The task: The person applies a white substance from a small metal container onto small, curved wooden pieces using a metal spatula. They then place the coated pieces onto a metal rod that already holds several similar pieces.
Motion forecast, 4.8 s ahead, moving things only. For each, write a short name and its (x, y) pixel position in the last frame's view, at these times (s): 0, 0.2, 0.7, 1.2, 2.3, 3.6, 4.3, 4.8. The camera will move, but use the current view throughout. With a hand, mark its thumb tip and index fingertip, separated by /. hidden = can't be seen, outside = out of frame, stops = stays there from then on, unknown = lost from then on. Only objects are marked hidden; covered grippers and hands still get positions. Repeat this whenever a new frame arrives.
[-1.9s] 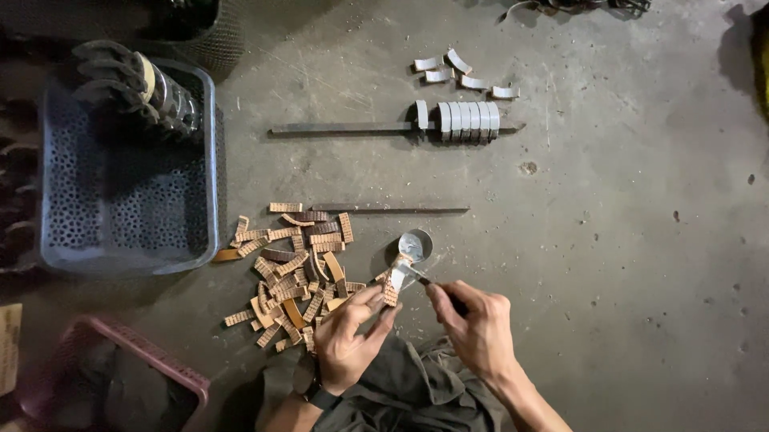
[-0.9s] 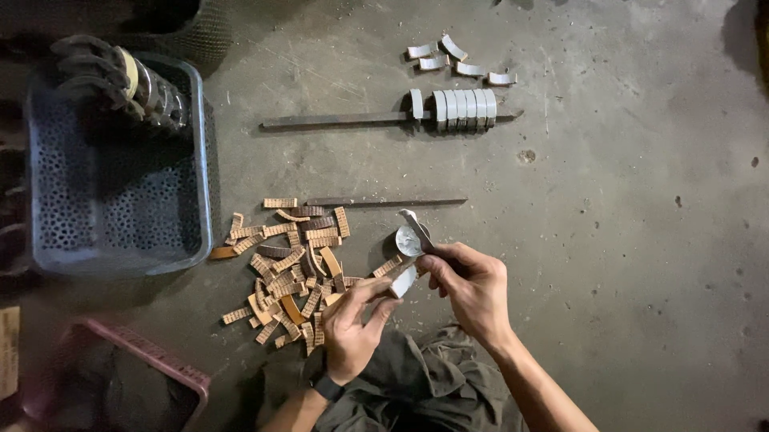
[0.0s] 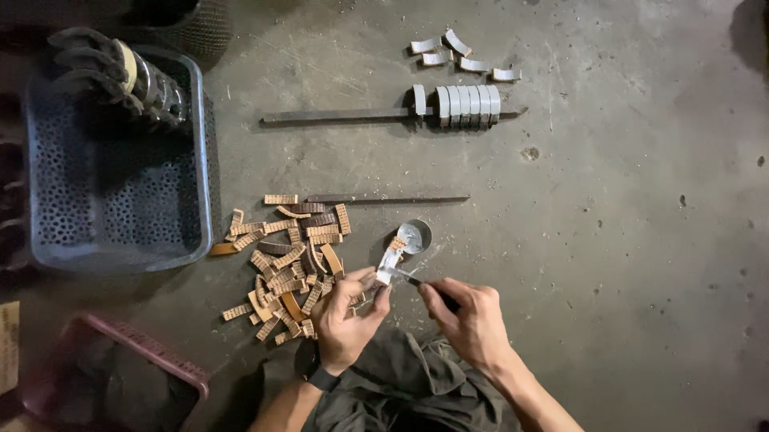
metal spatula: (411, 280) (423, 262) (450, 267) (407, 336) (442, 274) (447, 311) (453, 311) (457, 323)
small curved ribbed wooden piece: (390, 260) (391, 267) (382, 231) (468, 59) (494, 47) stops
curved metal brake shoe: hidden hidden hidden hidden (114, 145) (410, 272) (410, 284) (418, 295)
left hand: (386, 291)/(367, 285) (390, 295)/(368, 293) (372, 252)/(366, 240) (469, 53)/(467, 47) (120, 141)/(111, 148) (416, 323)/(413, 295) (410, 337)/(413, 310) (415, 348)/(417, 318)
right hand: (424, 291)/(423, 288) (433, 272)/(431, 271) (461, 280)/(454, 284) (428, 330)/(428, 332) (450, 282)/(453, 272) (463, 319)/(461, 330) (463, 324)/(468, 303) (474, 330)/(469, 326)

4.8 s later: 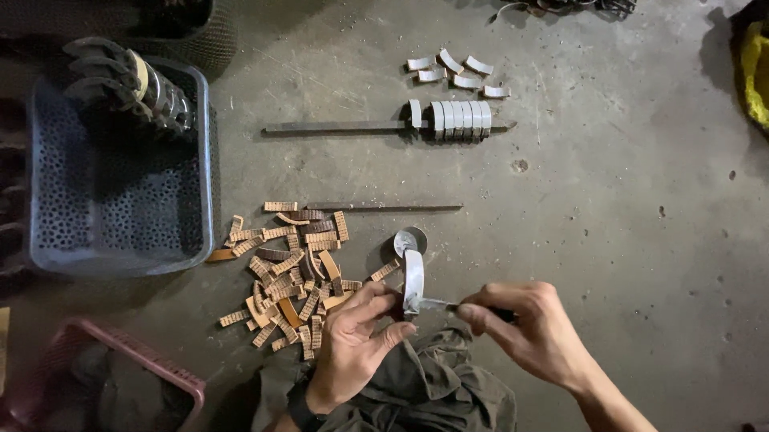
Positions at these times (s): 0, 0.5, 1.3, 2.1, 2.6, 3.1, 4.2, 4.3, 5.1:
metal spatula: (449, 307) (447, 313) (446, 312) (441, 299) (450, 293) (489, 250) (433, 246) (430, 245) (435, 252)
curved metal brake shoe: (413, 281) (411, 277) (415, 282) (415, 284) (423, 308) (387, 193) (401, 114) stops
left hand: (411, 329)/(412, 302) (415, 325)/(410, 306) (413, 329)/(410, 317) (412, 330)/(409, 308) (410, 345)/(409, 323) (381, 223)/(382, 221) (404, 274)/(393, 215) (411, 273)/(399, 214) (399, 267)/(383, 218)
right hand: (465, 312)/(460, 310) (463, 323)/(466, 315) (460, 319)/(452, 312) (457, 307)/(455, 302) (464, 296)/(467, 314) (496, 265)/(483, 273) (446, 254)/(447, 253) (443, 249)/(447, 253) (445, 261)/(441, 259)

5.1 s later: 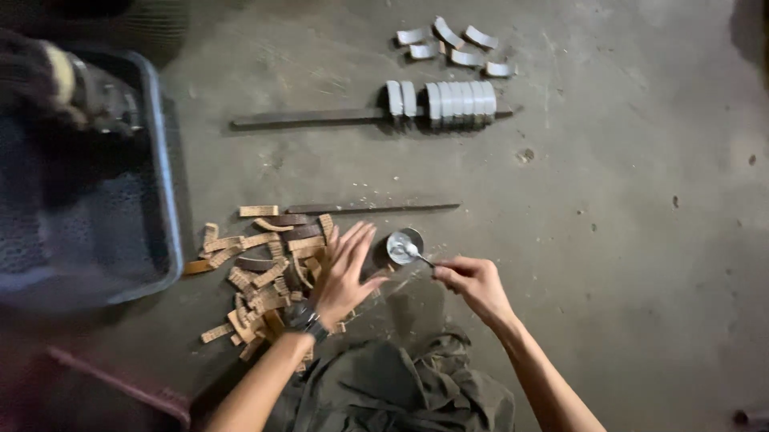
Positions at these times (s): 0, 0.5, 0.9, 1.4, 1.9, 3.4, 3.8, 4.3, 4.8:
metal spatula: (427, 260) (436, 266) (425, 273) (442, 272) (425, 361) (440, 343) (447, 332) (444, 307) (423, 302)
curved metal brake shoe: hidden hidden (28, 158) (290, 291) (397, 340) (411, 371) (419, 370) (354, 163) (369, 113)
left hand: (388, 278)/(368, 229) (29, 187)/(13, 187) (52, 164)/(54, 174) (302, 327)/(304, 323) (398, 384)/(392, 359) (398, 398)/(393, 374) (401, 404)/(398, 381) (350, 188)/(352, 185) (371, 137)/(360, 135)
right hand: (437, 271)/(433, 268) (439, 277)/(451, 269) (432, 278)/(437, 266) (452, 291)/(451, 286) (443, 370)/(439, 377) (458, 355)/(450, 346) (463, 341)/(464, 355) (458, 322)/(449, 320) (434, 314)/(428, 319)

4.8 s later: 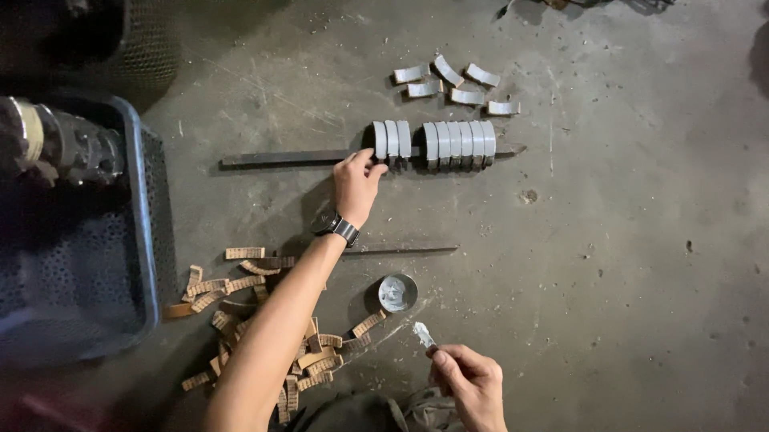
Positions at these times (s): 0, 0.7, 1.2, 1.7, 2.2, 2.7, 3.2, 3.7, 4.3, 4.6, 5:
metal spatula: (428, 341) (404, 325) (398, 310) (413, 351) (415, 431) outside outside (450, 426) outside (457, 311) (437, 314)
curved metal brake shoe: hidden hidden (32, 173) (256, 358) outside outside outside outside outside (374, 302) (377, 142)
left hand: (381, 163)/(370, 160) (49, 193)/(33, 192) (31, 175)/(29, 181) (275, 384)/(275, 367) outside outside outside outside outside (363, 326)/(360, 328) (380, 166)/(371, 155)
right hand: (439, 355)/(433, 360) (408, 337)/(412, 326) (405, 322)/(411, 308) (430, 370)/(432, 353) outside outside outside outside/(464, 425) (472, 431)/(467, 420) (463, 337)/(461, 319) (445, 335)/(443, 328)

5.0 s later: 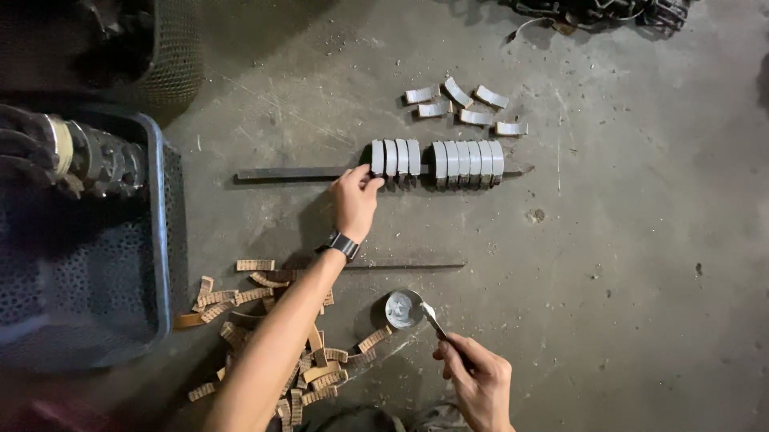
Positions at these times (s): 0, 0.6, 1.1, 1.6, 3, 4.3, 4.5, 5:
metal spatula: (436, 325) (408, 342) (419, 339) (403, 356) outside (518, 369) (470, 367) (445, 351)
curved metal brake shoe: hidden hidden hidden (108, 350) outside (367, 343) (344, 202) (356, 172)
left hand: (381, 178)/(372, 168) (156, 304)/(157, 307) (82, 183)/(77, 183) (139, 352)/(151, 332) outside (363, 349)/(365, 340) (348, 217)/(346, 219) (365, 200)/(355, 186)
right hand: (445, 346)/(442, 339) (417, 355)/(420, 341) (426, 346)/(428, 334) (415, 372)/(418, 352) outside (532, 392)/(514, 387) (480, 382)/(468, 382) (453, 365)/(443, 368)

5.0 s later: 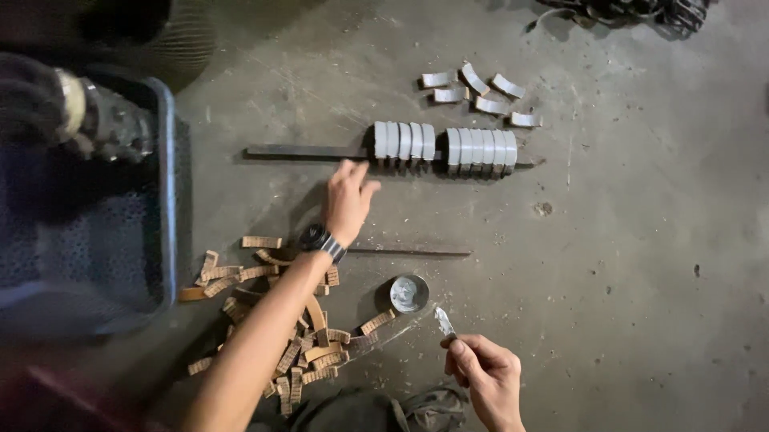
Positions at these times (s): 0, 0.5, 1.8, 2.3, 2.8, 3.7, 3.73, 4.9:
metal spatula: (448, 330) (399, 325) (421, 357) (421, 365) (425, 407) (447, 375) (446, 374) (433, 332)
curved metal brake shoe: hidden hidden (355, 358) (384, 383) (392, 386) (413, 429) (413, 426) (366, 144)
left hand: (376, 182)/(368, 168) (54, 207)/(44, 208) (360, 398)/(365, 362) (388, 427)/(386, 392) (393, 431)/(388, 394) outside/(393, 427) outside/(393, 426) (327, 204)/(326, 198)
right hand: (456, 344)/(446, 346) (406, 332)/(412, 317) (441, 374)/(433, 366) (437, 386)/(436, 383) (440, 428)/(444, 415) (464, 390)/(466, 408) (465, 389)/(467, 407) (442, 352)/(432, 347)

